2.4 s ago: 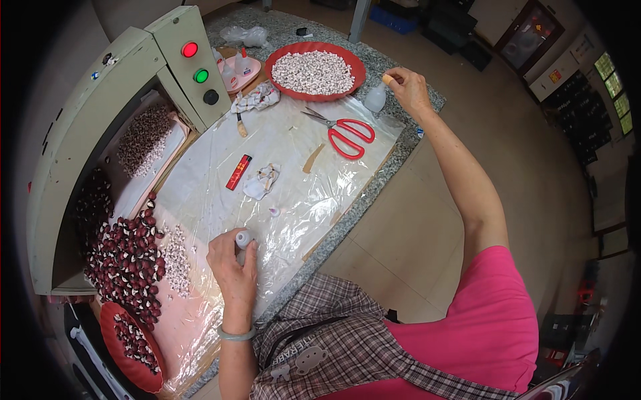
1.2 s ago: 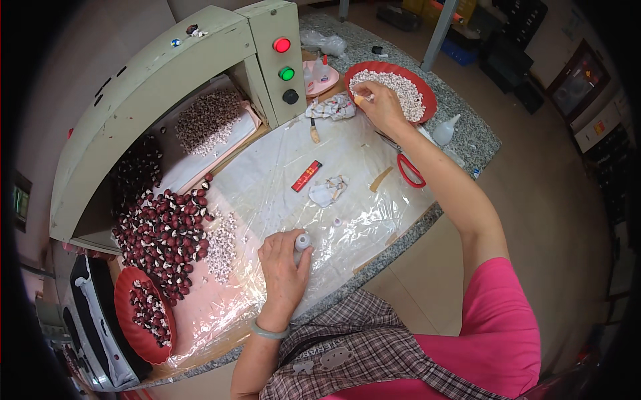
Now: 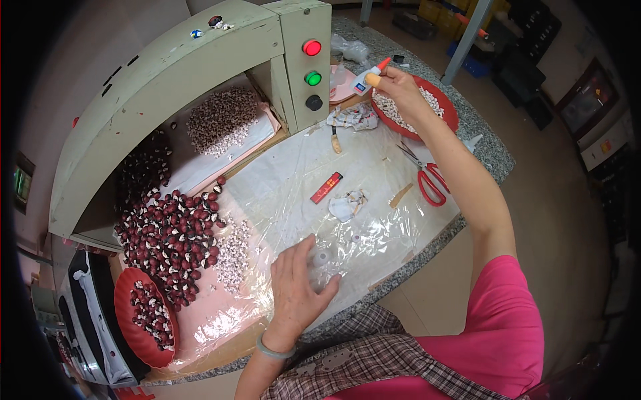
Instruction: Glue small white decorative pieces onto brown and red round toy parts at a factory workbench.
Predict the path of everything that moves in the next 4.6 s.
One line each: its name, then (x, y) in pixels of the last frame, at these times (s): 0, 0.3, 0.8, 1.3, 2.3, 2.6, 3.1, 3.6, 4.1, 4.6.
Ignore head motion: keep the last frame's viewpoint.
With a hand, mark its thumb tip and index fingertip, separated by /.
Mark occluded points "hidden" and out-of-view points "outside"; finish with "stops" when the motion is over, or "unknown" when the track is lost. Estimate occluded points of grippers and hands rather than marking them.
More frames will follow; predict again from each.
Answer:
small translucent squeeze bottle: (319, 262) (319, 262) (319, 262) (319, 262) (319, 262) (319, 262) (320, 255) (330, 304) (330, 310) (333, 310)
white 460 glue bottle with blue label: (365, 81) (397, 150) (328, 296) (290, 313) (342, 312) (380, 276) (375, 250) (371, 272) (368, 277) (366, 287)
red pointed glue cap: (384, 64) (417, 112) (326, 225) (247, 275) (255, 290) (292, 279) (291, 273) (289, 266) stops
left hand: (333, 278)/(311, 238) (297, 286)/(273, 253) (258, 295)/(257, 262) (252, 310)/(261, 287) (242, 293)/(249, 284) (298, 287)/(294, 275) (327, 261)/(317, 243) (340, 309)/(333, 293) (340, 313)/(332, 297) (344, 314)/(336, 299)
right hand: (370, 79)/(366, 74) (407, 144)/(389, 125) (321, 292)/(333, 276) (280, 328)/(286, 297) (351, 320)/(327, 294) (396, 274)/(380, 256) (387, 249)/(373, 234) (381, 268)/(362, 242) (372, 273)/(359, 245) (366, 288)/(355, 257)

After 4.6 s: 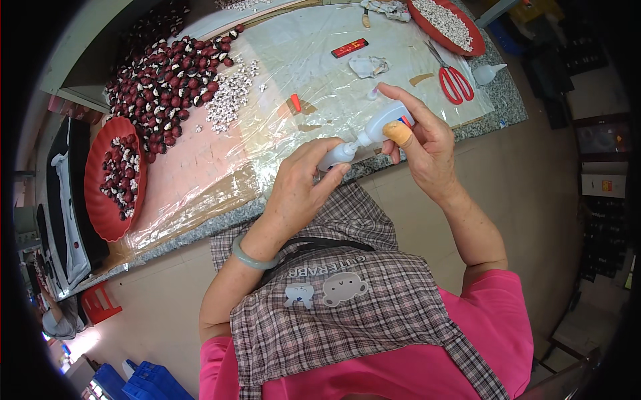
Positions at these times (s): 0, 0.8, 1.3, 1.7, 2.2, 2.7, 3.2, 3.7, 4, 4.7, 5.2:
white 460 glue bottle with blue label: (388, 122) (396, 123) (396, 123) (397, 125) (399, 125) (400, 123) (404, 118) stops
left hand: (347, 168)/(341, 148) (357, 172)/(350, 146) stops
right hand: (386, 126)/(381, 89) (400, 125)/(388, 102) (403, 120)/(390, 109) (402, 118)/(391, 111) (405, 125)/(395, 108) (401, 128)/(395, 107) (413, 117)/(400, 98) stops

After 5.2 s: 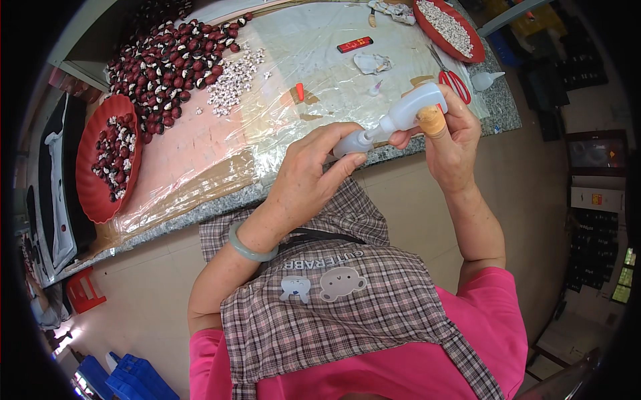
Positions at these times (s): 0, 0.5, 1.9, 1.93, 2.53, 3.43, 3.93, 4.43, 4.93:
small translucent squeeze bottle: (352, 144) (352, 144) (319, 143) (319, 144) (311, 147) (290, 157) (292, 150) (301, 153) (301, 152)
white 460 glue bottle with blue label: (415, 107) (415, 106) (427, 105) (428, 104) (440, 96) (434, 86) stops
red pointed glue cap: (299, 92) (299, 92) (299, 92) (299, 92) (299, 92) (302, 92) (315, 99) (461, 74) (453, 72)
right hand: (421, 109)/(407, 92) (427, 106)/(406, 95) (423, 113)/(418, 94) (423, 113)/(418, 94) (432, 101)/(443, 91) (319, 98)/(311, 88) (322, 108)/(319, 97) (464, 79)/(462, 73) (454, 76)/(452, 70)

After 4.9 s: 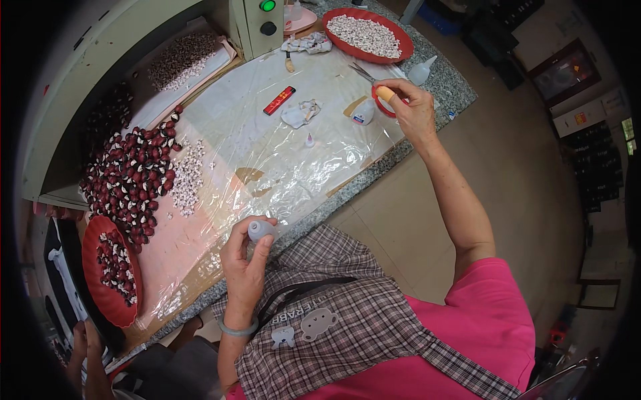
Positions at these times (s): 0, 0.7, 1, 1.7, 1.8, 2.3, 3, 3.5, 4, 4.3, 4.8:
white 460 glue bottle with blue label: (364, 113) (364, 113) (365, 112) (445, 86) (443, 85) (434, 85) stops
red pointed glue cap: (378, 89) (373, 101) (376, 97) (456, 78) (455, 77) (445, 75) stops
small stained white rag: (301, 113) (301, 113) (301, 113) (301, 113) (301, 113) (294, 116) (258, 228) (275, 227) (275, 220) (273, 229) (282, 225)
left hand: (269, 235)/(264, 220) (271, 235)/(268, 221) (271, 234)/(266, 219) (270, 231)/(266, 216) (273, 231)/(268, 216) (270, 234)/(266, 220) (272, 240)/(262, 224) (277, 242)/(266, 222) (275, 236)/(265, 217) (279, 241)/(269, 221) (286, 242)/(274, 219)
right hand: (382, 91)/(378, 85) (376, 100)/(374, 93) (373, 106)/(377, 87) (445, 83)/(453, 78) (443, 85)/(452, 79) (316, 115)/(306, 107) (266, 224)/(249, 221) (267, 214)/(260, 214) (276, 203)/(260, 203) (285, 235)/(263, 222) (288, 231)/(277, 217)

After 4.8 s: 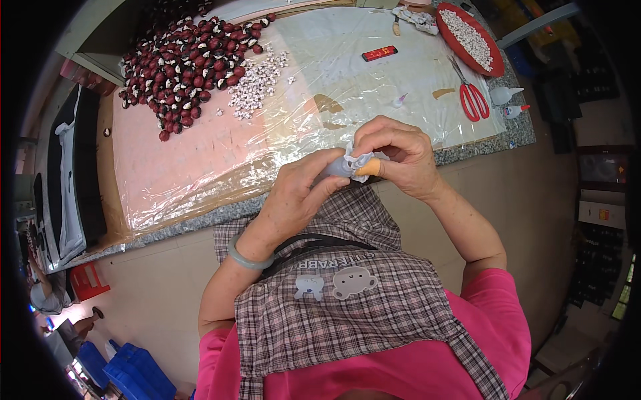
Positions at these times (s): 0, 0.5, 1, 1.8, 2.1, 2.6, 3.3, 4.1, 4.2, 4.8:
small translucent squeeze bottle: (338, 167) (334, 154) (329, 153) (324, 158) (324, 158) (337, 160) (349, 179) (348, 180) (348, 178) (353, 195)
small stained white rag: (358, 163) (359, 158) (372, 158) (448, 71) (429, 78) stops
white nozzle cap with purple tip: (399, 100) (399, 100) (399, 100) (399, 100) (399, 100) (399, 103) (375, 164) (371, 173) (371, 171) (373, 186)
left hand: (346, 184)/(343, 156) (341, 167)/(341, 148) (338, 164)/(339, 143) (331, 168)/(335, 147) (330, 169)/(336, 142) (343, 172)/(348, 148) (358, 196)/(360, 171) (359, 194)/(362, 167) (358, 193)/(362, 166) (363, 213)/(367, 190)
right hand: (357, 172)/(355, 154) (349, 170)/(355, 154) (385, 149)/(387, 133) (451, 70)/(452, 67) (444, 79)/(437, 66) (403, 112)/(400, 102) (379, 178)/(366, 159) (370, 193)/(366, 164) (369, 192)/(366, 162) (376, 213)/(364, 179)

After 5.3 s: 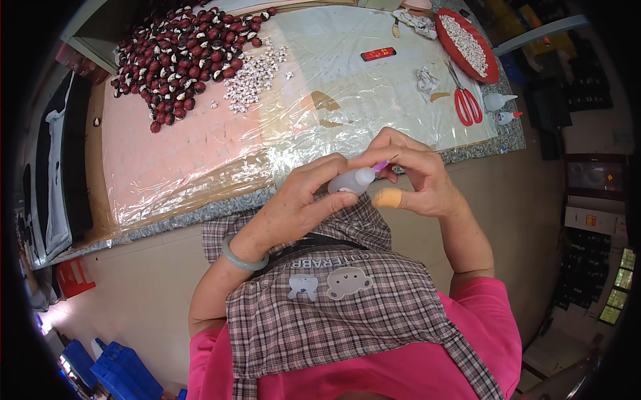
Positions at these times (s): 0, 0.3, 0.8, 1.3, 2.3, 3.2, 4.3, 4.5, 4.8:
small translucent squeeze bottle: (348, 183) (346, 177) (350, 188) (342, 174) (343, 160) (353, 157) (348, 215) (284, 244) (212, 241)
white nozzle cap with purple tip: (370, 173) (372, 169) (373, 176) (364, 164) (361, 145) (376, 146) (340, 225) (276, 258) (200, 251)
red lighter: (378, 54) (378, 54) (378, 54) (378, 54) (378, 54) (378, 54) (253, 171) (185, 244) (173, 272)
left hand: (357, 201)/(359, 176) (360, 196)/(362, 169) (359, 203)/(362, 180) (352, 188)/(353, 163) (354, 174)/(352, 149) (362, 166)/(350, 121) (259, 176)/(262, 155) (197, 245)/(191, 228) (169, 271)/(171, 254)
right hand: (371, 208)/(361, 162) (362, 194)/(362, 160) (373, 199)/(357, 170) (357, 190)/(351, 156) (366, 164)/(359, 138) (354, 168)/(366, 137) (364, 216)/(336, 197) (297, 239)/(270, 231) (210, 229)/(201, 237)

